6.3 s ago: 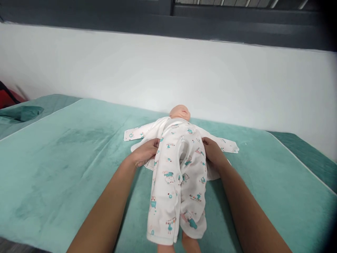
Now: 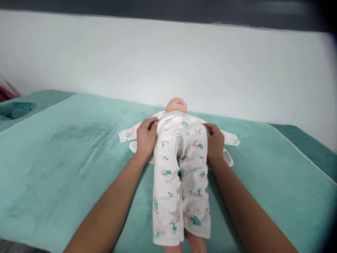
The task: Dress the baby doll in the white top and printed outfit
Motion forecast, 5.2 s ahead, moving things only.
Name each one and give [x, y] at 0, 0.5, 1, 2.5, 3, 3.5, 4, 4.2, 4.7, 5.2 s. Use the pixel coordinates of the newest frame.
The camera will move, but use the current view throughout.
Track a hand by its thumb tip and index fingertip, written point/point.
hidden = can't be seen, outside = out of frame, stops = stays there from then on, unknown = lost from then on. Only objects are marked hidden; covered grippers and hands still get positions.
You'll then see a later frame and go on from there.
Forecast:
white printed baby pants: [181, 169] [179, 166] [180, 166] [180, 183] [178, 190] [183, 182] [191, 193] [193, 196] [189, 196] [189, 193]
left hand: [158, 123]/[160, 119] [173, 120]/[173, 120] [167, 114]/[166, 115] outside/[164, 232] outside outside outside outside outside [164, 210]/[171, 201]
right hand: [203, 128]/[201, 126] [184, 120]/[186, 122] [182, 114]/[184, 116] [178, 248]/[171, 247] outside [207, 252]/[209, 234] outside outside outside [240, 235]/[233, 238]

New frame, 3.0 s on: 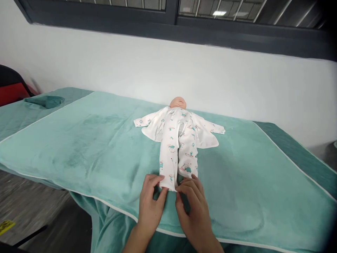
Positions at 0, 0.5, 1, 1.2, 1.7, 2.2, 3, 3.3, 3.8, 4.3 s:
white printed baby pants: [179, 146] [181, 143] [185, 143] [187, 144] [184, 147] [185, 147] [179, 139] [179, 140] [179, 143] [179, 147]
left hand: [164, 186]/[164, 178] [173, 192]/[184, 179] [183, 189]/[195, 179] [191, 188]/[198, 184] [190, 192]/[196, 192] [170, 153]/[174, 151] [172, 109]/[169, 112] [170, 106]/[168, 108] [167, 109]/[171, 108] [163, 127]/[166, 123]
right hand: [180, 195]/[176, 193] [195, 185]/[197, 175] [201, 186]/[198, 185] [206, 189]/[203, 189] [203, 191]/[203, 192] [212, 166]/[209, 172] [185, 109]/[187, 114] [189, 109]/[190, 113] [189, 111]/[187, 108] [189, 137]/[187, 129]

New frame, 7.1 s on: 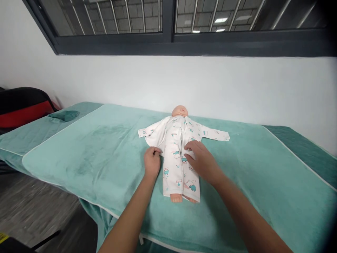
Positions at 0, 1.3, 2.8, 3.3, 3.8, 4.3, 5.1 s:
right hand: [189, 153]/[187, 150] [198, 196]/[197, 197] [173, 199]/[175, 206] [185, 193]/[183, 192] [176, 139]/[180, 127] [186, 136]/[185, 133] [181, 134]/[181, 132]

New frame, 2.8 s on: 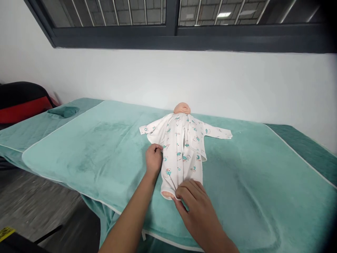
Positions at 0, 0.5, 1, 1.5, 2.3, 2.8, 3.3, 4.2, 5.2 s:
right hand: [176, 196]/[178, 203] [189, 191]/[187, 189] [179, 137]/[183, 124] [188, 134]/[187, 131] [184, 131]/[184, 129] [187, 129]/[183, 127] [190, 138]/[183, 131] [185, 143]/[179, 135] [187, 136]/[183, 134]

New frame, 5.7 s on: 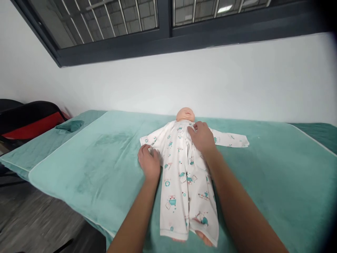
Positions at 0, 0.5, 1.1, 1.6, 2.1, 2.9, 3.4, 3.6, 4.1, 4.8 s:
left hand: [154, 151]/[151, 146] [159, 137]/[158, 135] [170, 139]/[172, 133] [184, 115]/[189, 114] [183, 119]/[182, 122] [185, 118]/[184, 121] [183, 118]/[184, 120] [183, 118]/[184, 117] [184, 120]/[186, 118] [185, 126]/[185, 128]
right hand: [191, 126]/[193, 126] [192, 124]/[189, 123] [200, 119]/[197, 121] [189, 125]/[194, 125] [188, 122]/[193, 126] [186, 118]/[186, 120] [185, 121]/[185, 120] [184, 122]/[185, 120] [186, 125]/[185, 119] [191, 128]/[190, 130]

